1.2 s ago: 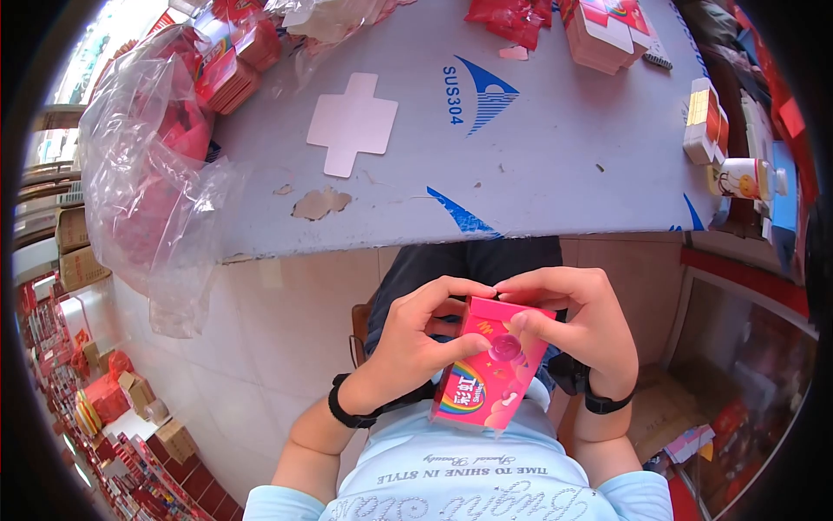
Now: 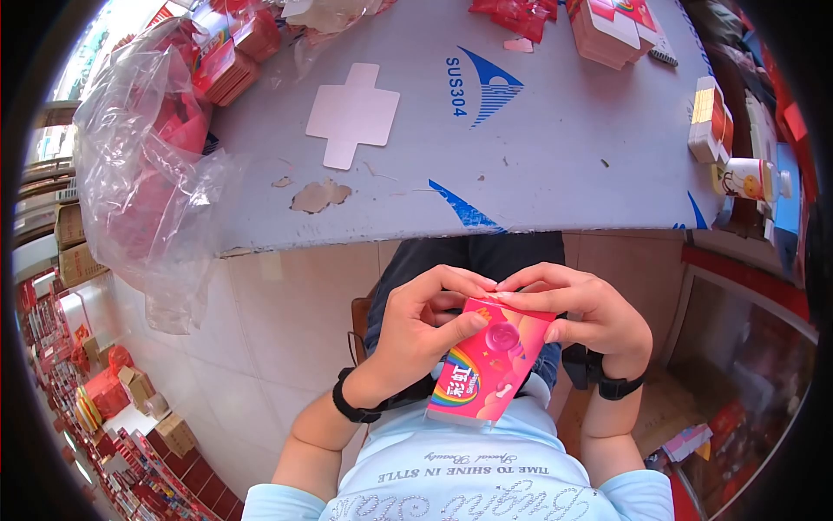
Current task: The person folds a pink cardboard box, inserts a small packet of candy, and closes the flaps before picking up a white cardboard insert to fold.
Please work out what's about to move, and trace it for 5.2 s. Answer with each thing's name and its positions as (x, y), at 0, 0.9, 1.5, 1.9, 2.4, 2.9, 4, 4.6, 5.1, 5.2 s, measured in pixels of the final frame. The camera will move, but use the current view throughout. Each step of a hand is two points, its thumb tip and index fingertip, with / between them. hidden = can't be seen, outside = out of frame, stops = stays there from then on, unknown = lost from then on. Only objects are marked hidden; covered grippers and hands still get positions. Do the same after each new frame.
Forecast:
pink rainbow candy box: (487, 361) (492, 345) (506, 238) (490, 145) (495, 128) stops
white cross-shaped cardboard insert: (353, 115) (353, 115) (353, 115) (353, 115) (353, 115) (352, 109) (479, 240) (504, 268) (520, 263) (522, 261)
left hand: (484, 320)/(480, 292) (481, 298)/(475, 272) (452, 237)/(416, 153) (468, 207)/(409, 158) (382, 146)/(321, 83) (370, 144)/(308, 82) (461, 233)/(471, 219) (496, 267)/(492, 242) (456, 249)/(511, 264) (460, 262)/(522, 271)
right hand: (538, 347)/(507, 309) (548, 349)/(527, 293) (583, 192)/(585, 135) (504, 224)/(526, 155) (493, 211)/(526, 139) (487, 229)/(516, 157) (598, 182)/(585, 168) (578, 301)/(498, 209) (522, 262)/(491, 235) (527, 263)/(492, 238)

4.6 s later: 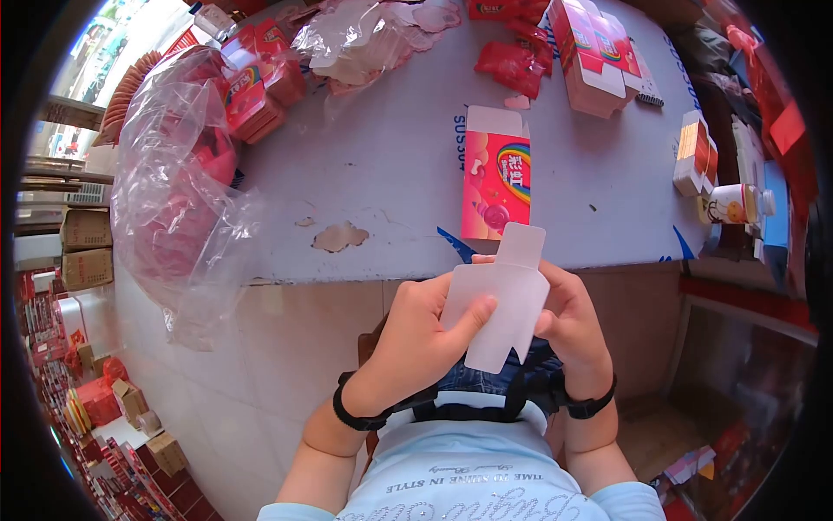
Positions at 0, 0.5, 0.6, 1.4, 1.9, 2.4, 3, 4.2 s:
white cross-shaped cardboard insert: (500, 301) (513, 297) (514, 295) (511, 267) (508, 276) (515, 276) (496, 284) (494, 273)
left hand: (493, 300)/(490, 281) (461, 285)/(506, 299) (465, 294)/(515, 305) (515, 309)/(504, 256) (456, 272)/(511, 266) (495, 299)/(509, 261) (476, 273)/(503, 291) (446, 258)/(480, 262)
right hand: (556, 323)/(495, 254) (513, 295)/(489, 275) (518, 296)/(490, 277) (504, 280)/(533, 223) (520, 272)/(517, 245) (508, 281)/(518, 249) (510, 298)/(509, 267) (533, 289)/(533, 265)

